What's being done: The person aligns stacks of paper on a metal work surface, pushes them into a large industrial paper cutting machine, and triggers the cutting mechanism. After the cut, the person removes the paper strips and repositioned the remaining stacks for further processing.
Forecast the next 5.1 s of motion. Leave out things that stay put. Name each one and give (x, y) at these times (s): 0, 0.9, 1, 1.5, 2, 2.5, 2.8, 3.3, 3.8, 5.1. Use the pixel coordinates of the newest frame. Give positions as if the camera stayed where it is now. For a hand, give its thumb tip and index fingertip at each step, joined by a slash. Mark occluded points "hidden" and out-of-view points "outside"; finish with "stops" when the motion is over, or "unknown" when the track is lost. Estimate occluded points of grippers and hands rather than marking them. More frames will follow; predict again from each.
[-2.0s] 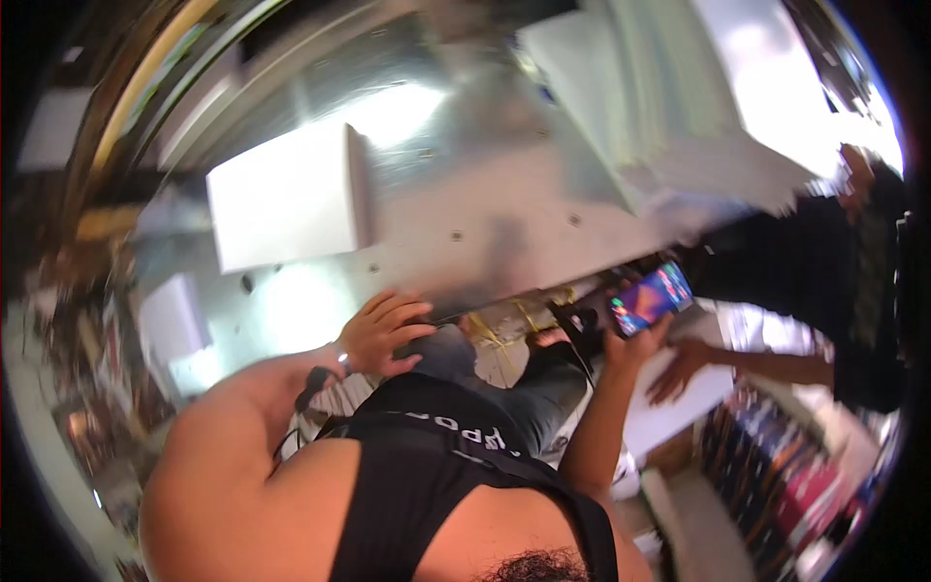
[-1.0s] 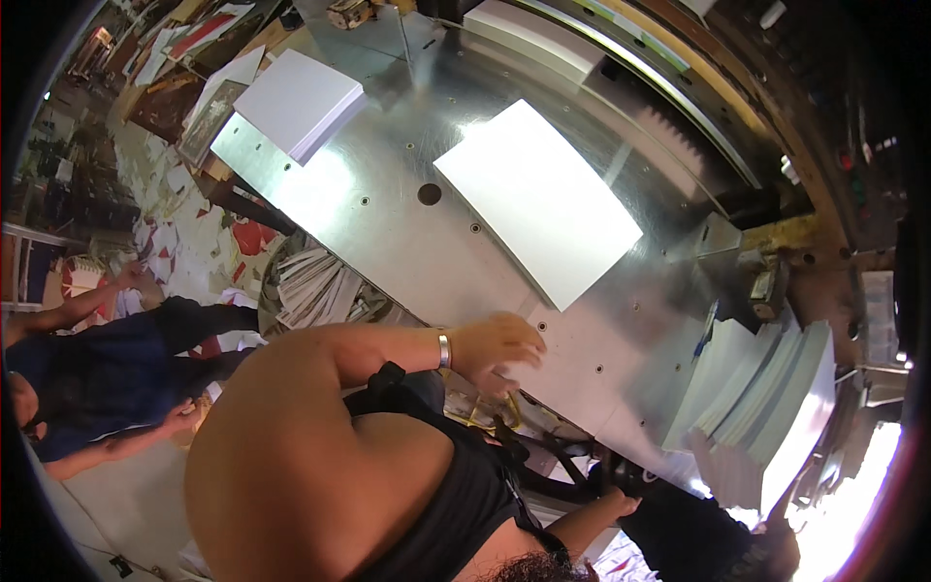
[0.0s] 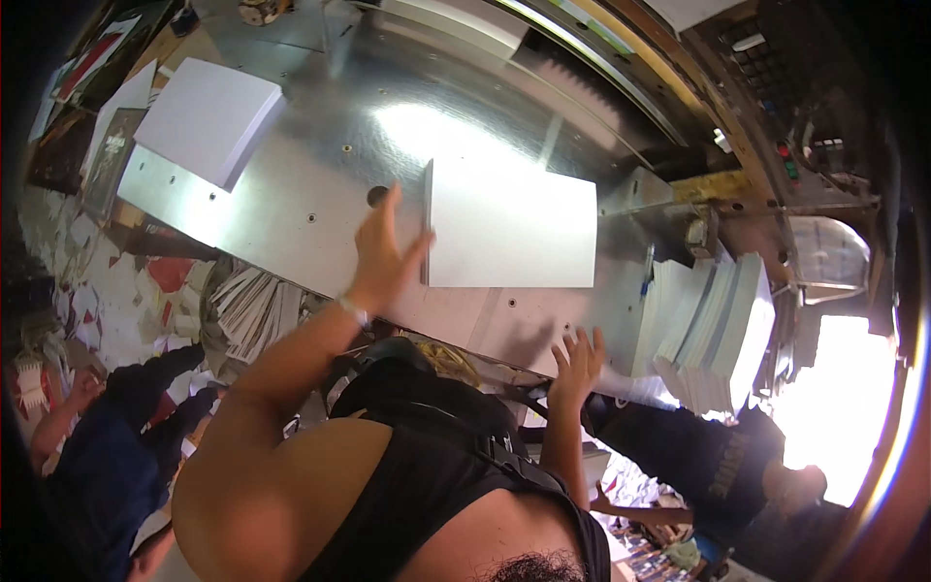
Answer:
stack of white paper: (509, 226) (489, 314) (484, 331) (497, 334) (490, 300) (482, 302) (485, 302) (497, 295) (501, 293) (505, 274)
left hand: (435, 231)/(397, 183) (507, 237)/(501, 204) (521, 261)/(513, 227) (529, 322)/(524, 279) (511, 317)/(539, 257) (494, 322)/(546, 272) (483, 313)/(544, 280) (505, 322)/(554, 287) (515, 324)/(560, 288) (512, 320)/(563, 297)
right hand: (576, 342)/(594, 325) (542, 389)/(546, 382) (541, 394)/(536, 385) (531, 395)/(557, 382) (507, 368)/(537, 353) (558, 366)/(565, 350) (559, 364)/(565, 334) (567, 359)/(568, 325) (565, 349)/(567, 315) (536, 363)/(572, 311)

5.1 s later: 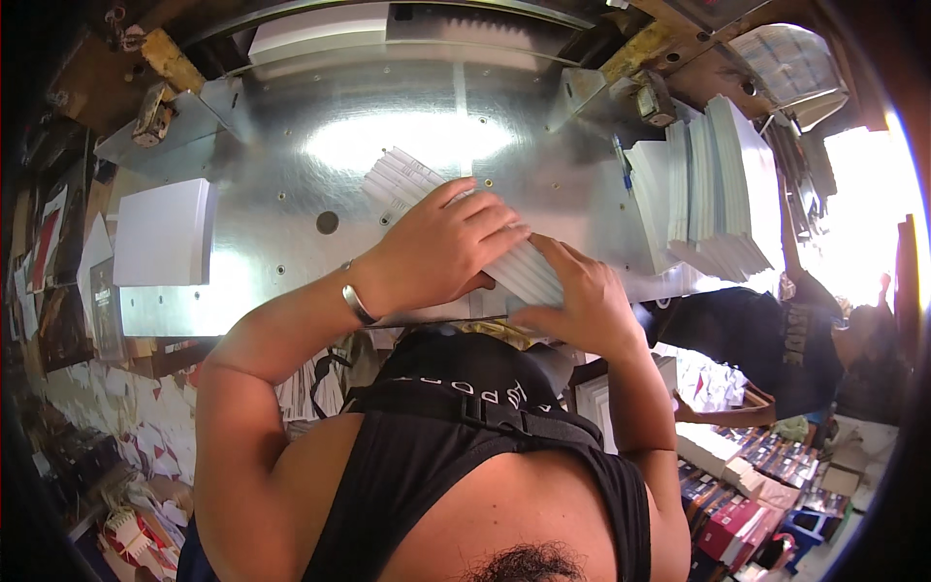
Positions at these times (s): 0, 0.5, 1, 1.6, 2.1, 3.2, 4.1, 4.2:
stack of white paper: (473, 233) (484, 235) (490, 234) (510, 213) (487, 230) (418, 264) (422, 258) (426, 260)
left hand: (482, 274)/(519, 229) (481, 281)/(504, 255) (478, 279)/(490, 268) (481, 298)/(500, 274) (402, 231)/(392, 189) (341, 297)/(277, 291) (328, 293)/(298, 254) (336, 286)/(301, 244)
right hand: (527, 305)/(540, 237) (554, 249)/(550, 205) (525, 282)/(510, 241) (661, 221)/(668, 172) (548, 356)/(553, 305) (506, 239)/(497, 200) (513, 257)/(531, 214) (517, 258)/(537, 215)

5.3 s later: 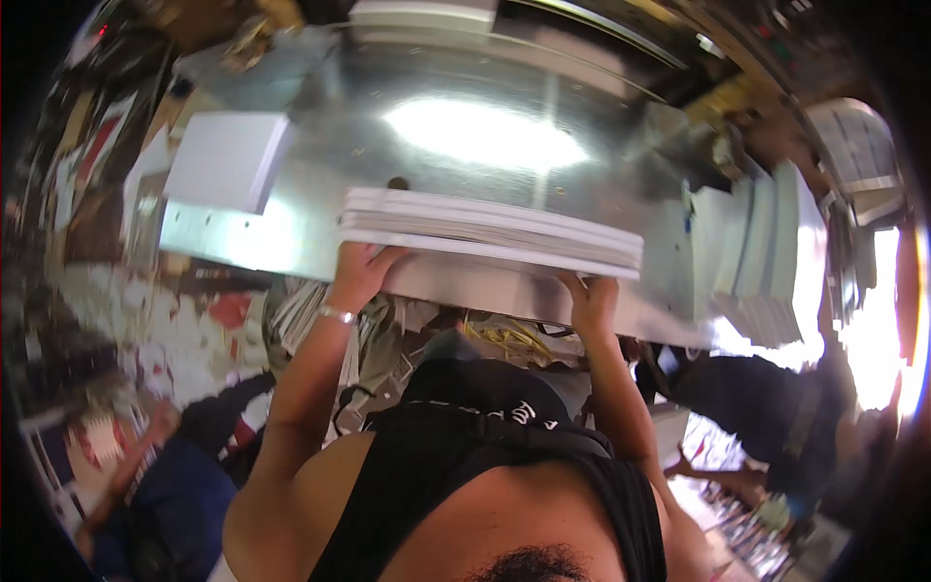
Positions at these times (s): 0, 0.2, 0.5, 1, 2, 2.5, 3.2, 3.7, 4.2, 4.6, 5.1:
stack of white paper: (492, 236) (493, 237) (497, 237) (365, 221) (228, 163) (219, 161) stops
stack of white paper: (422, 15) (422, 15) (422, 15) (422, 15) (422, 15) (445, 10) outside (480, 88) (528, 275) (530, 302) (529, 262)
left hand: (404, 245)/(396, 224) (405, 246)/(398, 222) (399, 244)/(389, 211) (298, 268)/(295, 249) (164, 220)/(162, 229) (331, 235)/(317, 219) (329, 229)/(320, 220) (325, 217)/(314, 204) (544, 207)/(551, 170) (558, 270)/(551, 234) (516, 290)/(543, 215)
right hand: (557, 269)/(568, 253) (560, 270)/(571, 251) (571, 269)/(579, 249) (491, 239)/(494, 214) (303, 105)/(317, 111) (483, 17)/(502, 25) (503, 15)/(506, 25) (536, 133)/(543, 121) (578, 353)/(594, 332) (551, 385)/(564, 364) (542, 359)/(572, 332)

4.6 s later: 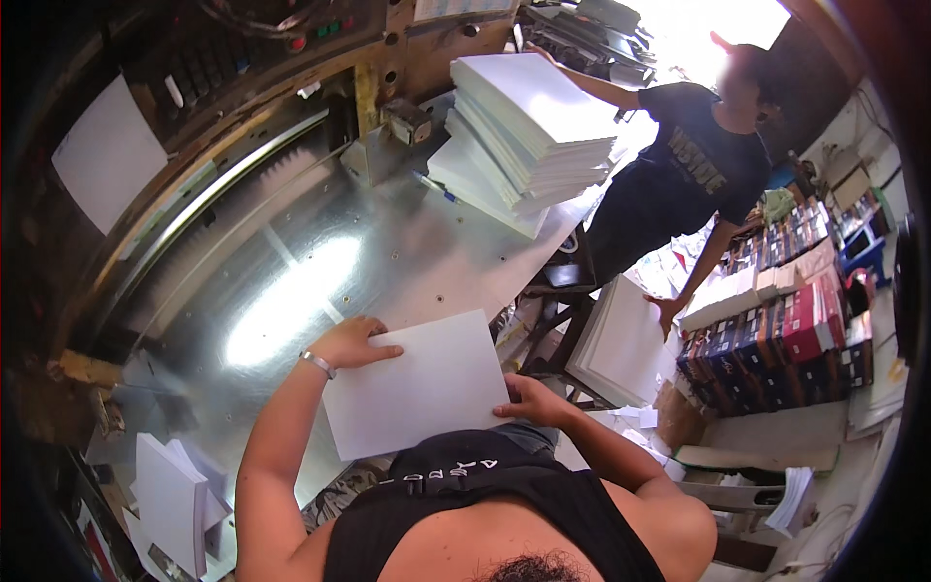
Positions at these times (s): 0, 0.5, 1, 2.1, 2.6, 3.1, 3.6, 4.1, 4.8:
stack of white paper: (415, 383) (370, 375) (339, 384) (333, 372) (330, 349) (321, 322) (359, 339) (367, 314) (400, 314)
left hand: (399, 349)/(376, 329) (364, 412)/(323, 357) (343, 407)/(322, 359) (341, 409)/(337, 398) (343, 404)/(338, 390) (296, 401)/(238, 389) (280, 358)/(270, 349) (312, 315)/(297, 287) (323, 325)/(320, 312)
right hand: (492, 407)/(487, 384) (461, 406)/(455, 369) (456, 389)/(430, 368) (370, 372)/(350, 337) (374, 355)/(354, 324) (412, 335)/(378, 303) (432, 368)/(430, 336) (434, 340)/(457, 304) (482, 319)/(494, 282)

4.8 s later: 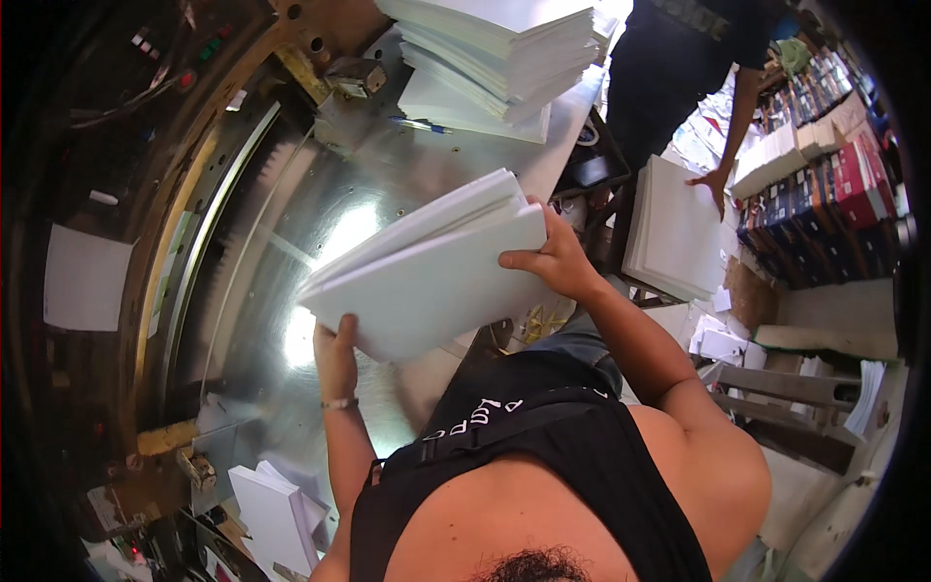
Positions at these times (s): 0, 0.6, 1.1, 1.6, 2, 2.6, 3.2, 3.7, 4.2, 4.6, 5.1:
stack of white paper: (425, 269) (406, 291) (405, 268) (415, 262) (402, 315) (262, 522) (263, 512) (268, 521) stops
left hand: (349, 311)/(344, 297) (356, 350)/(333, 330) (366, 333)/(322, 314) (370, 340)/(341, 321) (376, 393)/(345, 377) (267, 571)/outside (271, 547)/(266, 571) (277, 553)/(275, 563) (241, 544)/(229, 560) (389, 345)/(366, 328) (501, 262)/(483, 229)
right hand: (503, 256)/(504, 210) (480, 273)/(481, 217) (485, 242)/(492, 228) (493, 240)/(502, 226) (482, 264)/(463, 236) (275, 482)/(272, 472) (261, 487)/(270, 479) (367, 418)/(346, 394) (526, 368)/(524, 345) (545, 322)/(546, 291) (589, 154)/(589, 112)

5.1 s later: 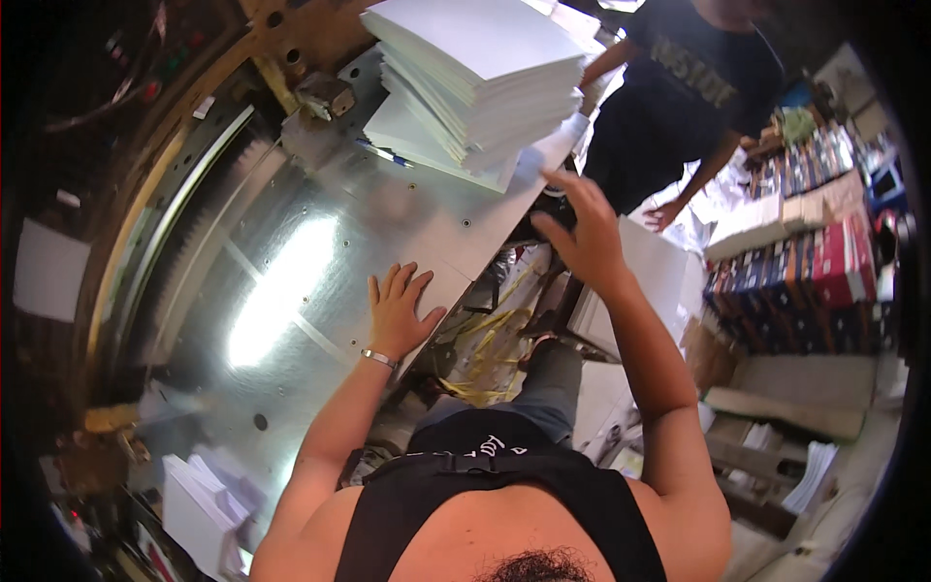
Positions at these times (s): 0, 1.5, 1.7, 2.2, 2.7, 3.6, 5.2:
stack of white paper: (477, 36) (476, 29) (468, 29) (440, 42) (463, 81) (318, 356) (361, 331)
left hand: (438, 308)/(425, 273) (438, 299)/(428, 274) (438, 297)/(428, 274) (436, 295)/(425, 274) (440, 98)/(429, 120) (282, 411)/(267, 346) (301, 401)/(279, 387)
right hand: (540, 219)/(549, 175) (534, 90)/(492, 29) (531, 86)/(474, 26) (498, 112)/(407, 50) (491, 198)/(426, 133) (387, 349)/(382, 302) (419, 331)/(420, 306)

